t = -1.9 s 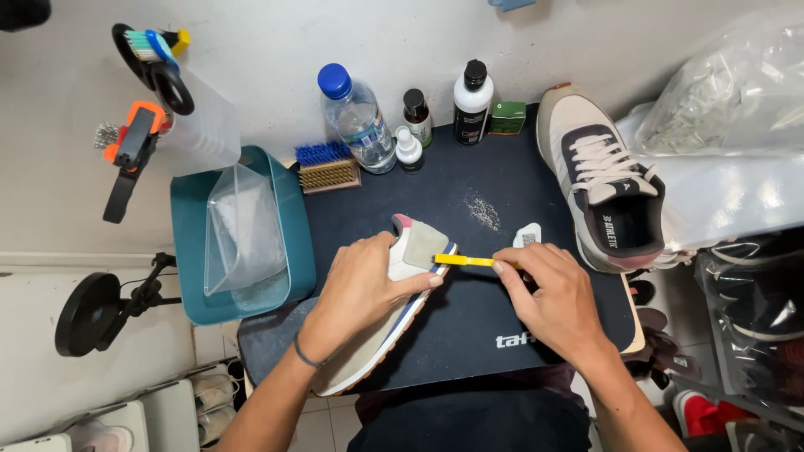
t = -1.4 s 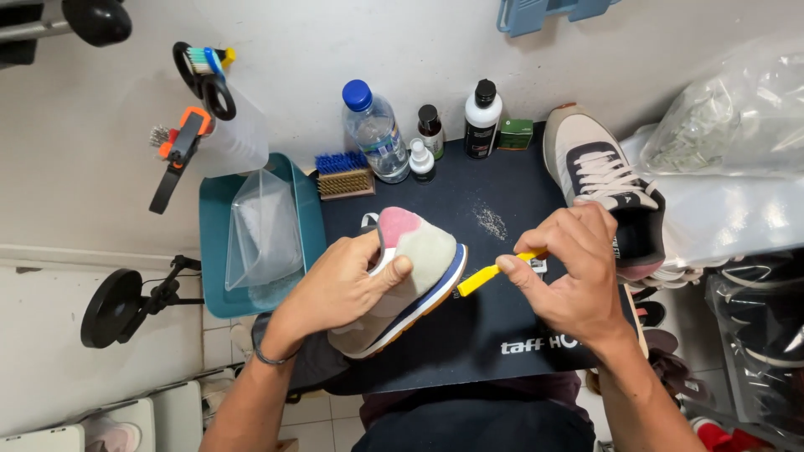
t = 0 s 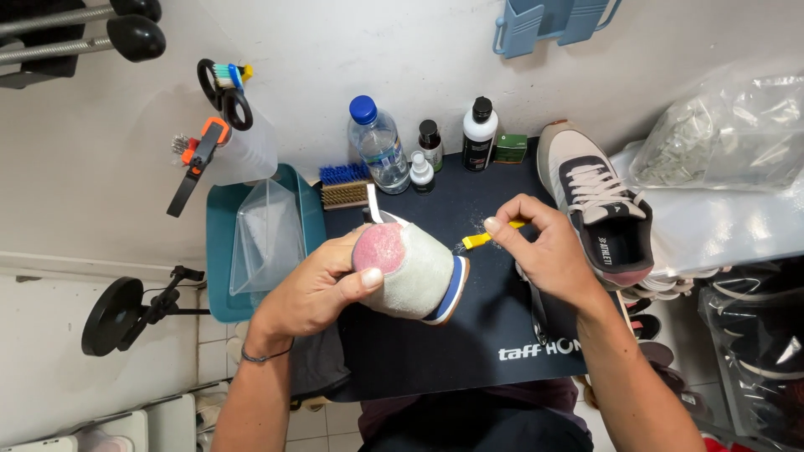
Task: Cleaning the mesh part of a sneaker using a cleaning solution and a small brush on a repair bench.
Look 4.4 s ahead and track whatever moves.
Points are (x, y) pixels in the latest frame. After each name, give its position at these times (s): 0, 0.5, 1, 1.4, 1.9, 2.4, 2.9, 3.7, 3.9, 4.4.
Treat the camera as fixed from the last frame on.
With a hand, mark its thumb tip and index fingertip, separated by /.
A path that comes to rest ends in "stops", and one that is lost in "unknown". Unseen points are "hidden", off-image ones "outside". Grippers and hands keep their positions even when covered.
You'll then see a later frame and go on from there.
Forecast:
grey and white sneaker with pink heel tab: (404, 274) (403, 282) (402, 280) (370, 303) (395, 299) (394, 316) (413, 318) (410, 318) (400, 314) (391, 317)
thin yellow brush: (490, 236) (479, 226) (434, 235) (440, 242) (489, 208) (493, 195) (507, 204) stops
white-headed suede brush with dark handle: (535, 304) (535, 304) (535, 304) (535, 304) (526, 278) (518, 256) (512, 238) (467, 203) (452, 198) (413, 174)
left hand: (383, 266)/(392, 286) (370, 306)/(386, 308) (413, 325)/(414, 293) (391, 345)/(376, 333) (444, 297)/(416, 310) (461, 289)/(438, 304) (426, 284)/(426, 279) (433, 260)/(429, 274) (441, 257)/(457, 266) (440, 260)/(456, 261)
right hand: (487, 221)/(495, 231) (478, 222)/(494, 230) (449, 283)/(447, 258) (455, 258)/(446, 243) (506, 225)/(497, 209) (515, 214)/(506, 200) (515, 293)/(529, 284) (487, 266)/(483, 252) (474, 266)/(467, 253) (458, 255)/(447, 243)

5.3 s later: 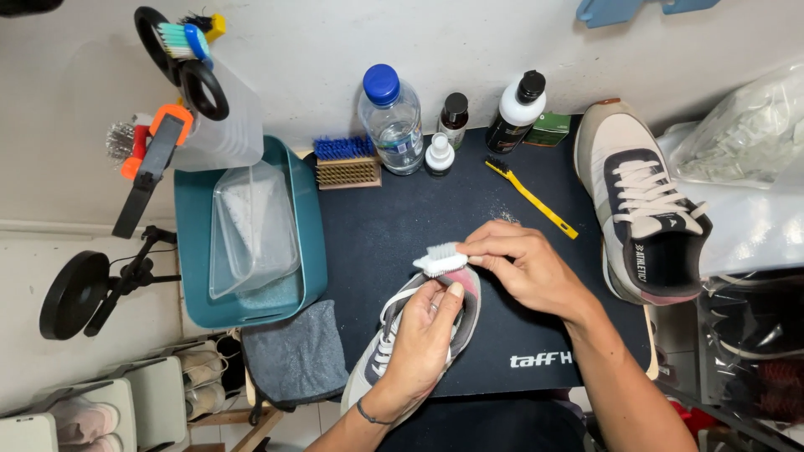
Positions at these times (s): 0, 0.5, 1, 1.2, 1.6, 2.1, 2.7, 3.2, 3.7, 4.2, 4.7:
grey and white sneaker with pink heel tab: (402, 347) (404, 344) (410, 344) (415, 342) (418, 346) (418, 343) (411, 344) (412, 344) (417, 340) (418, 342) (438, 338)
white-headed suede brush with dark handle: (459, 260) (480, 264) (513, 286) (514, 274) (512, 281) (513, 261) (471, 256) (478, 253) (512, 285) (520, 287) (536, 321)
left hand: (458, 284)/(472, 285) (433, 270)/(472, 267) (439, 273)/(455, 304) (441, 272)/(440, 309) (442, 272)/(442, 310) (438, 273)/(436, 314) (434, 279)/(449, 294) (435, 280)/(444, 299) (446, 276)/(457, 300) (451, 275)/(458, 303) (451, 283)/(485, 281)
right hand: (475, 255)/(453, 252) (489, 269)/(475, 260) (506, 298)/(502, 288) (510, 285)/(507, 282) (502, 290)/(499, 285) (502, 265)/(499, 263) (475, 260)/(476, 266) (481, 257)/(482, 268) (502, 295)/(500, 287) (507, 268)/(503, 277) (504, 260)/(515, 289)

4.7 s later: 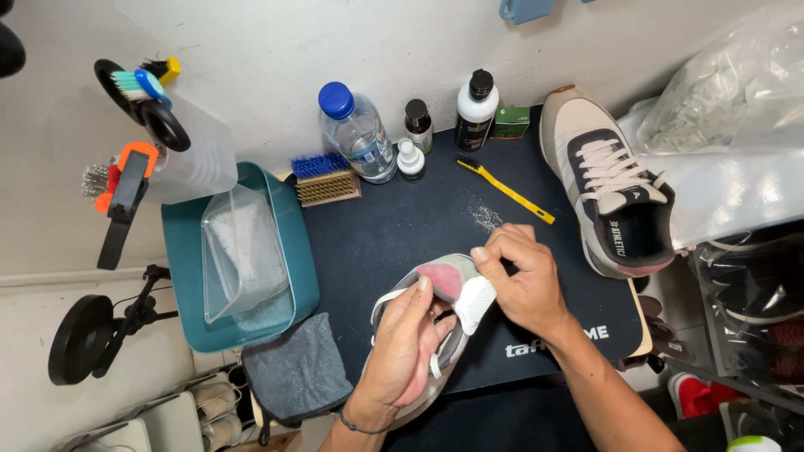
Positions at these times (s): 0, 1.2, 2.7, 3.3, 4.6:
grey and white sneaker with pink heel tab: (421, 333) (453, 364) (452, 365) (459, 356) (452, 372)
white-headed suede brush with dark handle: (479, 294) (467, 276) (454, 263) (461, 272) (434, 290)
left hand: (427, 278)/(461, 273) (410, 310)/(444, 276) (394, 250)/(421, 250) (442, 248)/(467, 257) (454, 272)/(482, 271)
right hand: (475, 249)/(490, 276) (439, 249)/(475, 256) (426, 241)/(431, 273) (445, 246)/(466, 261) (409, 266)/(435, 265)

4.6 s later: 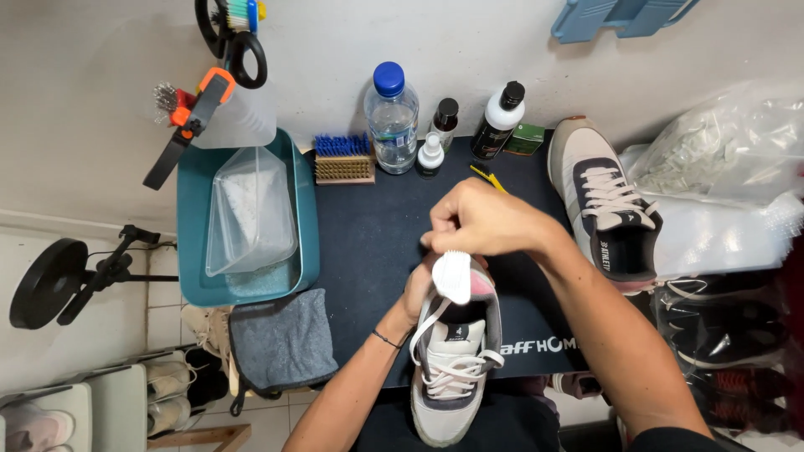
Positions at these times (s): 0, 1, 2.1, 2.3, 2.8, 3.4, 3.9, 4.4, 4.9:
white-headed suede brush with dark handle: (452, 267) (442, 245) (462, 246) (476, 273) (502, 281) (485, 278) (468, 245) (445, 287) (445, 270)
left hand: (469, 257)/(492, 263) (489, 276)/(490, 262) (445, 242)/(490, 267) (449, 242)/(481, 257) (446, 243)/(478, 253) (448, 233)/(480, 242) (448, 244)/(486, 258) (459, 278)/(463, 265) (456, 260)/(474, 260)
right hand: (432, 242)/(457, 245) (429, 225)/(446, 226) (444, 221)/(461, 225) (448, 244)/(465, 253) (466, 244)/(487, 263) (445, 248)/(465, 259) (452, 222)/(473, 229) (416, 263)/(435, 265) (423, 246)/(441, 248)

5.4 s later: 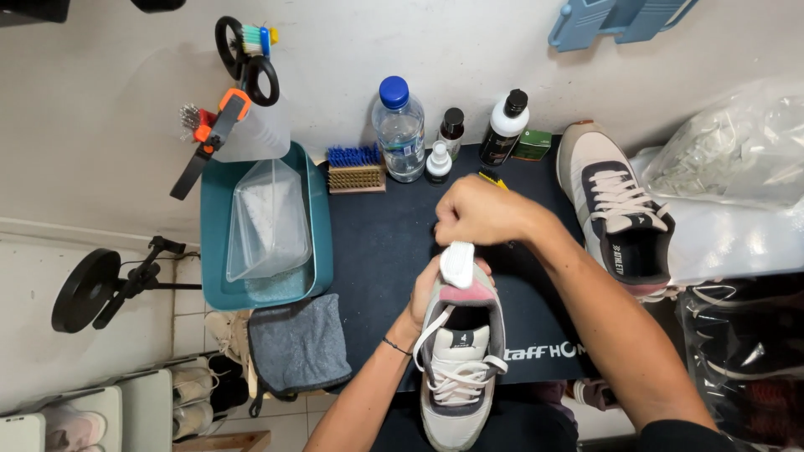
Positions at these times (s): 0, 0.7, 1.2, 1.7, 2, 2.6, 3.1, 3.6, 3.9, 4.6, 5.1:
white-headed suede brush with dark handle: (459, 256) (478, 250) (503, 298) (487, 257) (477, 255) (455, 259) (447, 303) (455, 258) (469, 262) (487, 273) (490, 281)
left hand: (453, 256)/(495, 273) (456, 251)/(491, 274) (457, 238)/(489, 256) (453, 251)/(482, 270) (456, 253)/(485, 269) (453, 261)/(493, 272) (465, 252)/(506, 258) (454, 257)/(496, 270) (458, 254)/(489, 267) (447, 258)/(472, 276) (450, 255)/(473, 271)
right hand: (436, 237)/(462, 234) (468, 221)/(485, 231) (461, 264)/(484, 278) (474, 227)/(488, 240) (462, 229)/(483, 239) (434, 241)/(461, 238) (420, 280)/(443, 280) (440, 234)/(472, 236) (450, 234)/(480, 240) (466, 246)/(481, 255) (465, 257)/(478, 268)

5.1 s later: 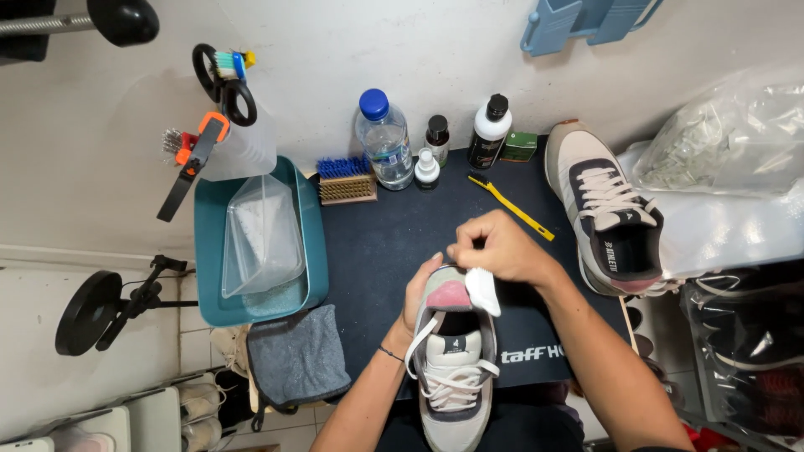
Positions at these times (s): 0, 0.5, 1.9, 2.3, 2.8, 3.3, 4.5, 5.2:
white-headed suede brush with dark handle: (480, 280) (456, 271) (464, 301) (478, 295) (477, 233) (463, 237) (450, 274) (455, 267)
left hand: (441, 256)/(464, 271) (448, 255)/(483, 269) (448, 259)/(483, 266) (437, 252)/(466, 266) (437, 257)/(478, 274) (434, 258)/(477, 276) (445, 255)/(470, 271) (445, 255)/(470, 270)
right hand: (455, 257)/(467, 268) (435, 247)/(464, 248) (433, 279)/(454, 280) (449, 274)/(459, 280) (477, 205)/(486, 233) (490, 257)/(482, 237) (441, 244)/(439, 224) (460, 224)/(465, 195)

